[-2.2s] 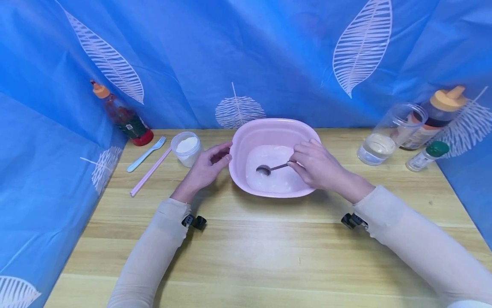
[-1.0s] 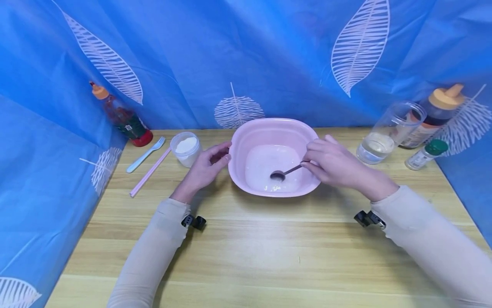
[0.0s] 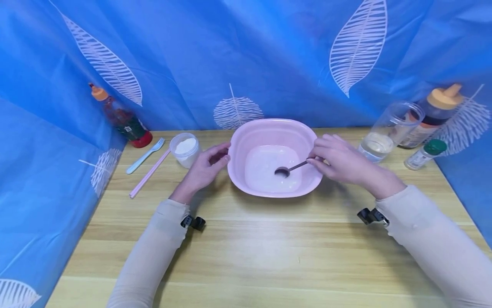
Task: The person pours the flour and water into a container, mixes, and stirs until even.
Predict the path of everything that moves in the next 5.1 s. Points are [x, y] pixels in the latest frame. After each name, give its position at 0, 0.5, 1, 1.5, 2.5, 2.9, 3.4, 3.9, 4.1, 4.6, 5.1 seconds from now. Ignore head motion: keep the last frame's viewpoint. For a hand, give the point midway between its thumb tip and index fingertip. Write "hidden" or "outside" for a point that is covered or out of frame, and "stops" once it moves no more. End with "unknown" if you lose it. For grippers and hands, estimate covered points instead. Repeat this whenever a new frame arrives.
long dark metal spoon: [294, 168] [272, 164] [290, 152] [276, 162] [278, 157] [277, 164] [273, 157] [287, 153] [272, 162] [287, 173] [296, 147]
right hand: [310, 163] [287, 159] [299, 148] [286, 160] [283, 153] [283, 157] [280, 152] [297, 152] [284, 162] [302, 169] [310, 146]

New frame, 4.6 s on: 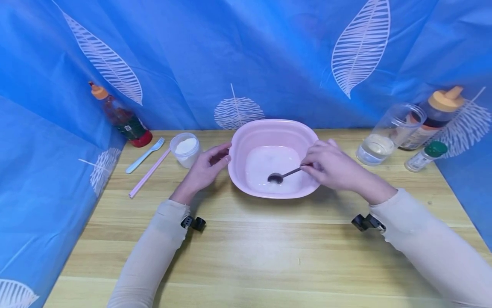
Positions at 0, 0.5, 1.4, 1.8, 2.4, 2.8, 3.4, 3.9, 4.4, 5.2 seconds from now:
long dark metal spoon: [288, 174] [298, 147] [284, 175] [292, 154] [287, 176] [273, 163] [287, 156] [290, 172] [286, 159] [274, 167]
right hand: [303, 170] [312, 147] [299, 172] [305, 154] [300, 171] [288, 160] [298, 157] [306, 170] [298, 161] [289, 168]

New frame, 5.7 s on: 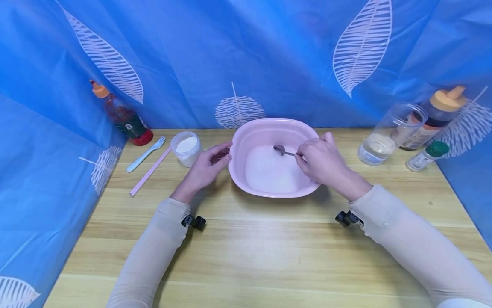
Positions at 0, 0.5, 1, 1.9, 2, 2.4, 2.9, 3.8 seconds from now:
long dark metal spoon: [288, 153] [271, 176] [297, 172] [284, 175] [287, 178] [299, 171] [284, 159] [306, 165]
right hand: [299, 157] [288, 177] [314, 171] [302, 175] [306, 177] [316, 169] [297, 158] [321, 163]

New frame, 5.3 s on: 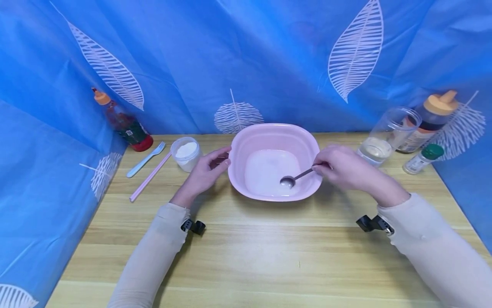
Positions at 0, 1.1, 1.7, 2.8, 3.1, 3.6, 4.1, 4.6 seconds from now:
long dark metal spoon: [299, 176] [298, 167] [272, 169] [270, 167] [274, 180] [303, 168] [288, 160] [270, 174]
right hand: [314, 170] [312, 165] [288, 168] [283, 169] [291, 179] [316, 168] [300, 162] [285, 173]

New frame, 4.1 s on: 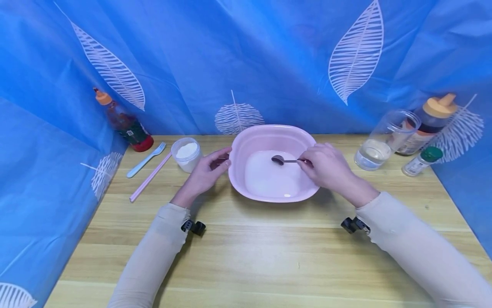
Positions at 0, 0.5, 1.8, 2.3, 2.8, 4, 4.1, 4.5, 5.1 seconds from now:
long dark metal spoon: [288, 161] [271, 174] [299, 178] [277, 164] [304, 158] [282, 157] [290, 155] [298, 169] [283, 166]
right hand: [301, 163] [286, 174] [314, 172] [293, 163] [316, 158] [297, 158] [304, 157] [315, 166] [300, 165]

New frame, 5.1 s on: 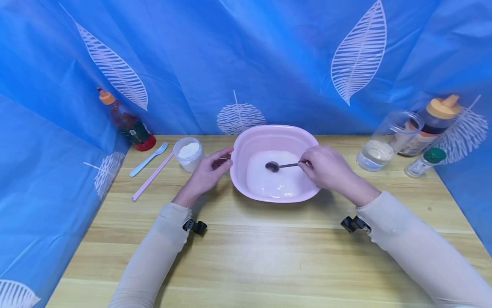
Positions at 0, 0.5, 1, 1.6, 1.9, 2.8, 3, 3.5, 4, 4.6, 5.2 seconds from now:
long dark metal spoon: [284, 166] [294, 156] [272, 167] [297, 171] [298, 160] [286, 186] [275, 186] [277, 168] [302, 160] [312, 161] [332, 165]
right hand: [302, 166] [307, 159] [286, 169] [314, 171] [314, 162] [305, 184] [294, 184] [294, 170] [318, 164] [331, 167] [358, 176]

